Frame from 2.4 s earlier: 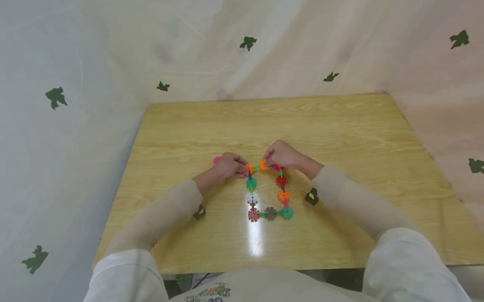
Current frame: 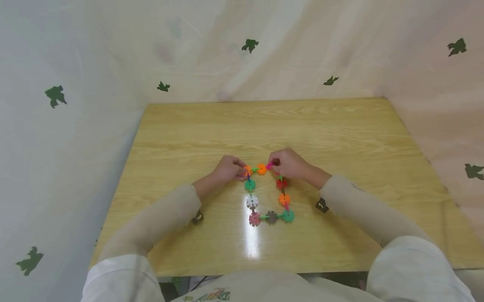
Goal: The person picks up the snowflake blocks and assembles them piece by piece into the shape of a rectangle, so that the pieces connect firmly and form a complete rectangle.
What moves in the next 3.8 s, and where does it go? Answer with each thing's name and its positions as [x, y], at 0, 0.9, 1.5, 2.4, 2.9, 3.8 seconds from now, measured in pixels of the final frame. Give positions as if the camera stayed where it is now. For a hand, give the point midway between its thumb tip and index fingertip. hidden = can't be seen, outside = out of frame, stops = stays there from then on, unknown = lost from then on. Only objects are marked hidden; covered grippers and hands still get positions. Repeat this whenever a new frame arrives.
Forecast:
multicolored snowflake block frame: [268, 194] [268, 194] [269, 195] [267, 193] [270, 182] [262, 188]
orange snowflake block: [262, 169] [263, 169] [263, 170] [263, 171] [256, 163] [238, 188]
pink snowflake block: [270, 167] [270, 167] [271, 169] [270, 169] [261, 159] [238, 181]
left hand: [247, 170] [248, 170] [249, 170] [248, 169] [244, 172] [236, 180]
right hand: [271, 169] [271, 170] [283, 164] [279, 168] [291, 148] [287, 168]

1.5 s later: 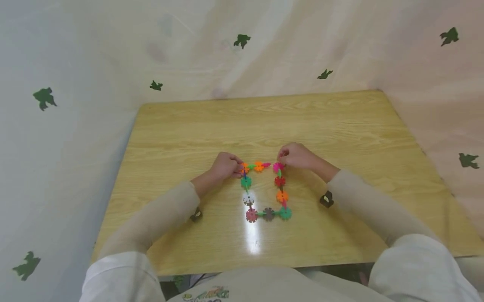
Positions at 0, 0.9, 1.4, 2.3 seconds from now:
multicolored snowflake block frame: [265, 191] [263, 190] [266, 179] [258, 185]
orange snowflake block: [259, 167] [259, 167] [251, 160] [234, 185]
pink snowflake block: [266, 165] [266, 165] [256, 156] [234, 178]
left hand: [244, 167] [244, 166] [239, 170] [232, 177]
right hand: [278, 160] [274, 164] [286, 143] [283, 164]

